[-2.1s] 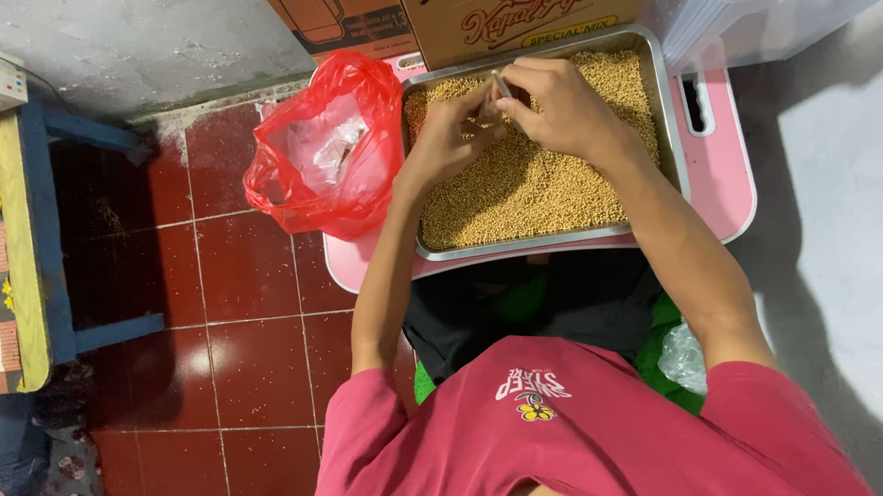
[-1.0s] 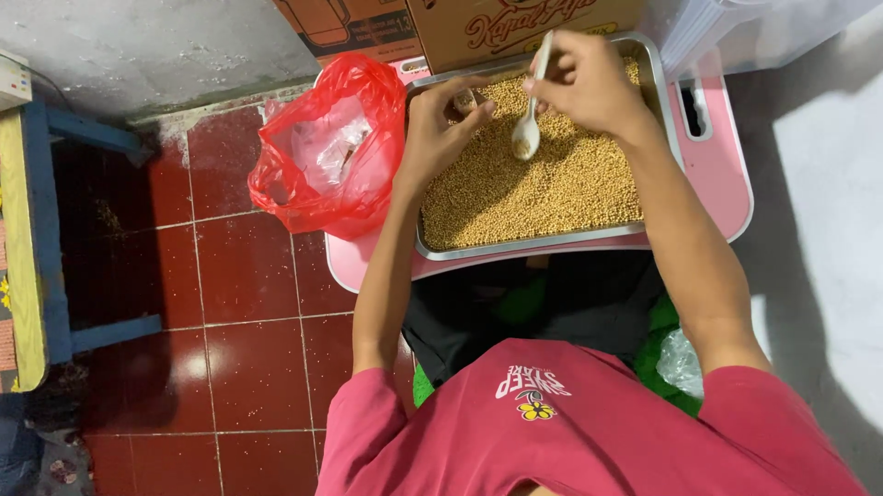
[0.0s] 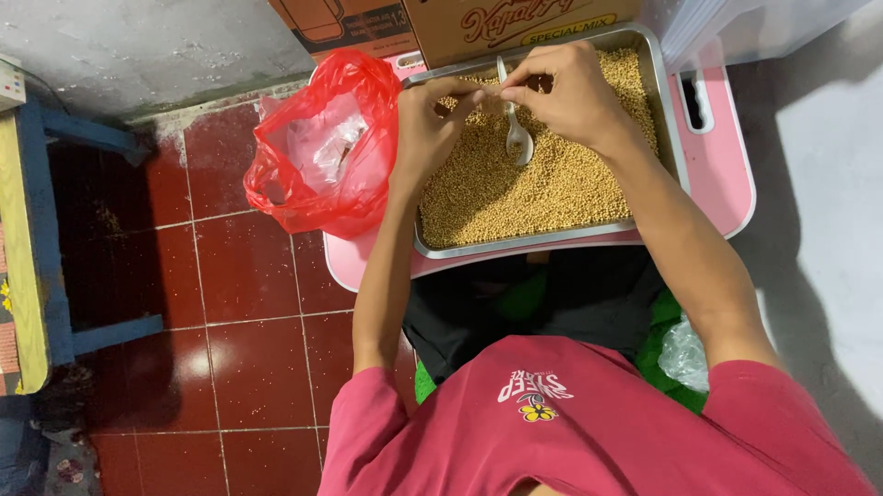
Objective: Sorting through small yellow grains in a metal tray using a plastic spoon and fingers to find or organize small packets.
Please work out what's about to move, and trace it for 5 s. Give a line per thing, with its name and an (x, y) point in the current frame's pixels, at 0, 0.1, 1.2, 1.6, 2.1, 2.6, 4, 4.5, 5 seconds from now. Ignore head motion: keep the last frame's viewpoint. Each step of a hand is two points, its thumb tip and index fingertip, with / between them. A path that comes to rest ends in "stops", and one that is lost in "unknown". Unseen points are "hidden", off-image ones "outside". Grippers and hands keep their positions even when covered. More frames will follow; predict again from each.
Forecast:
left hand: (488, 97)/(491, 89) (487, 96)/(490, 90) (497, 102)/(494, 96) (492, 103)/(491, 105) (483, 103)/(483, 103) (494, 114)/(488, 107) (478, 91)/(474, 90) (470, 80)/(458, 50) (358, 152)/(366, 129)
right hand: (500, 97)/(501, 92) (503, 95)/(501, 88) (504, 101)/(502, 87) (502, 106)/(494, 93) (508, 100)/(499, 89) (505, 109)/(503, 107) (507, 91)/(501, 87) outside (516, 127)/(515, 103)

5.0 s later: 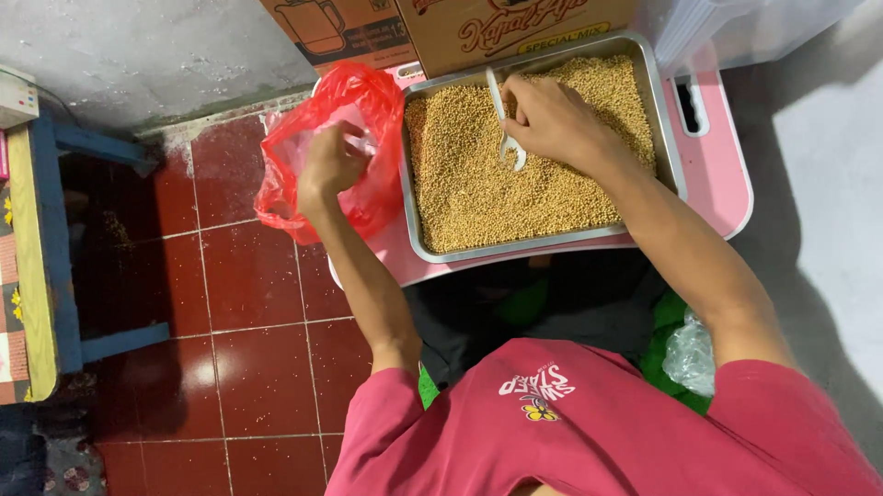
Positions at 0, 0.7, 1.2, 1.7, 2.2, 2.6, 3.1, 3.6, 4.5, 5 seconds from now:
white plastic spoon: (504, 121) (500, 109) (502, 93) (512, 87) (514, 87) (519, 75) (509, 93) (515, 84) (506, 86) (504, 101)
small clear zip packet: hidden (359, 66) (472, 96) (471, 93) (479, 101) (479, 83) (470, 97) (472, 92) (472, 109) (475, 102)
left hand: (357, 158)/(365, 135) (349, 84)/(347, 89) (454, 97)/(455, 100) (448, 89)/(449, 87) (457, 95)/(457, 84) (473, 109)/(462, 62) (487, 133)/(472, 49) (481, 119)/(463, 68) (494, 129)/(474, 76) (480, 111)/(469, 102)
right hand: (510, 131)/(509, 107) (506, 116)/(487, 73) (490, 94)/(486, 84) (496, 94)/(496, 91) (501, 80)/(499, 81) (509, 67)/(510, 64) (504, 84)/(501, 78) (499, 81)/(498, 79) (487, 96)/(489, 86) (489, 109)/(488, 103)

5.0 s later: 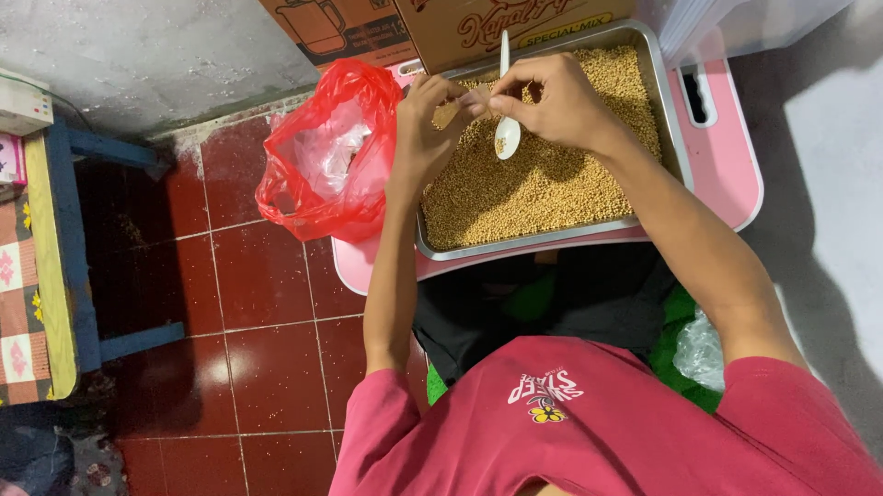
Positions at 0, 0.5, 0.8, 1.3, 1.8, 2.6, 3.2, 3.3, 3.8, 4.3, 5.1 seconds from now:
white plastic spoon: (505, 99) (508, 97) (511, 102) (513, 109) (512, 104) (485, 127) (511, 105) (515, 93) (527, 60) (497, 69) (508, 62)
small clear zip packet: (476, 101) (477, 99) (475, 99) (478, 106) (476, 111) (448, 95) (455, 103) (456, 106) (470, 117) (472, 108) (455, 86)
left hand: (482, 110)/(470, 101) (472, 107)/(475, 102) (468, 97)/(473, 76) (503, 133)/(487, 72) (499, 122)/(488, 87) (472, 104)/(449, 66) (480, 118)/(459, 78) (481, 121)/(461, 80) (494, 125)/(477, 89) (496, 120)/(480, 80) (467, 96)/(457, 66)
right hand: (490, 108)/(489, 102) (492, 100)/(491, 98) (496, 109)/(494, 101) (499, 113)/(495, 112) (501, 103)/(498, 106) (496, 145)/(487, 146) (509, 112)/(504, 110) (513, 99)/(508, 93) (522, 56)/(516, 53) (495, 74)/(516, 5) (506, 68)/outside

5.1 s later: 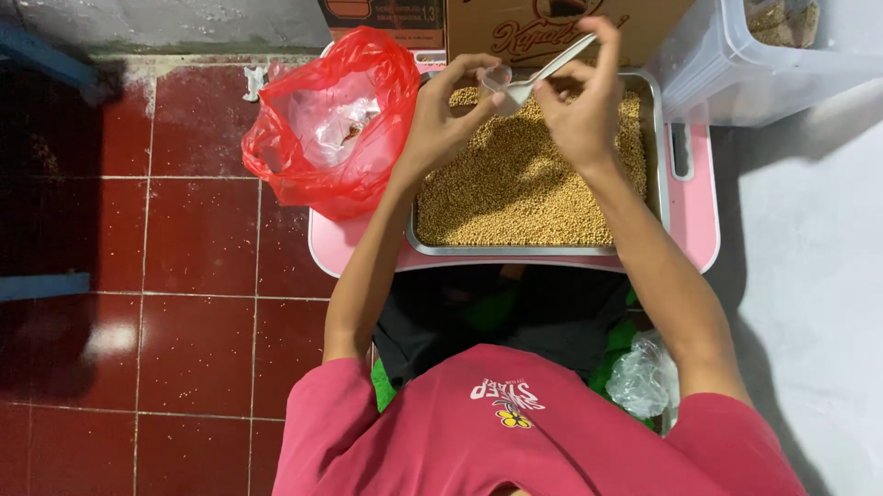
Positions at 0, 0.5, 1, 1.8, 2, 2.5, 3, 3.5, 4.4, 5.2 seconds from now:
white plastic spoon: (542, 76) (487, 124) (507, 143) (573, 64) (563, 62) (551, 58) (569, 58) (522, 98) (535, 113) (551, 64)
small clear zip packet: (493, 84) (488, 77) (484, 71) (496, 107) (496, 107) (491, 96) (492, 92) (491, 80) (489, 88) (495, 108)
left hand: (503, 96)/(498, 65) (492, 87)/(489, 51) (493, 84)/(485, 53) (516, 125)/(508, 89) (514, 125)/(508, 92) (517, 114)/(504, 84) (506, 112)/(498, 69) (501, 91)/(497, 54) (504, 103)/(494, 69) (517, 124)/(506, 98)
right hand: (536, 81)/(585, 21) (480, 146)/(482, 87) (506, 152)/(507, 92) (565, 70)/(615, 9) (553, 69)/(605, 6) (544, 71)/(591, 16) (564, 64)/(632, 14) (530, 112)/(547, 38) (534, 121)/(548, 39) (550, 64)/outside

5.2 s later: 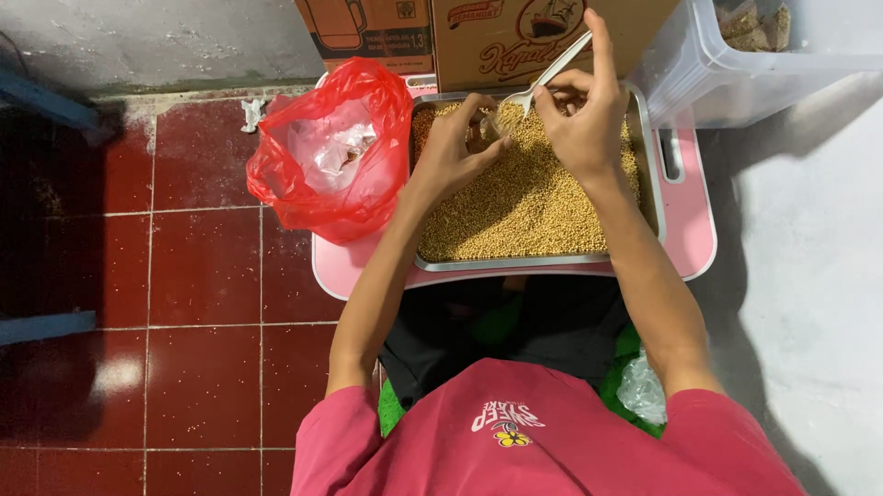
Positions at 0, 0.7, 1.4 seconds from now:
white plastic spoon: (541, 83) (531, 113) (561, 72)
small clear zip packet: (490, 127) (484, 107) (498, 132)
left hand: (512, 141)/(499, 117) (490, 110)/(492, 86) (502, 145)/(508, 118)
right hand: (539, 83)/(594, 17) (535, 113)/(546, 50) (563, 70)/(610, 18)

